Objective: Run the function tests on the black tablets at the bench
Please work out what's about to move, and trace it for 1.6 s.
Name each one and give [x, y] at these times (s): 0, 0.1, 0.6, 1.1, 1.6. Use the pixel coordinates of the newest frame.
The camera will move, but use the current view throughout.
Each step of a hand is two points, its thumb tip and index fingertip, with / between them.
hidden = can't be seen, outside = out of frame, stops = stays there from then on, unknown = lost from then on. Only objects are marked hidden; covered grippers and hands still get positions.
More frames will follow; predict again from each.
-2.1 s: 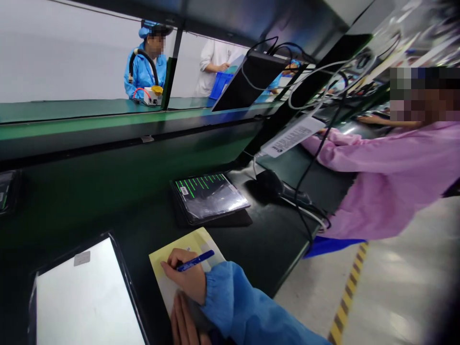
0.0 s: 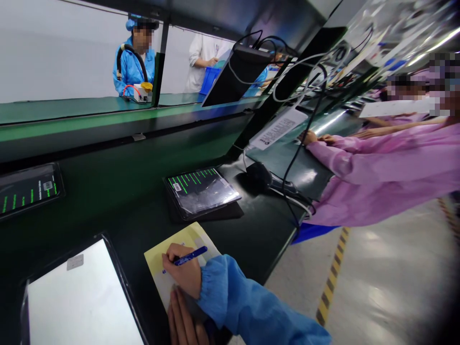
blue pen: [188, 257] [188, 257] [189, 256] [188, 255] [240, 297]
yellow label sheet: [183, 265] [184, 265] [183, 264] [184, 264] [190, 275]
left hand: [199, 327]/[197, 306] [198, 326]/[196, 306] [199, 326]/[196, 307] [200, 324]/[194, 309] [203, 318]/[195, 313]
right hand: [165, 254]/[176, 266] [165, 255]/[175, 266] [167, 254]/[177, 265] [166, 254]/[177, 265] [229, 272]/[217, 306]

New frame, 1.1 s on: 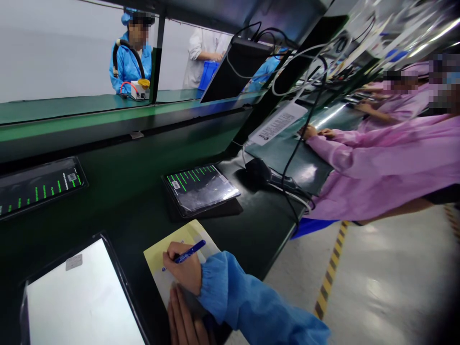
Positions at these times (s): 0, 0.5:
blue pen: [187, 253] [238, 293]
yellow label sheet: [183, 262] [189, 272]
right hand: [165, 252]/[176, 263] [227, 268]/[216, 302]

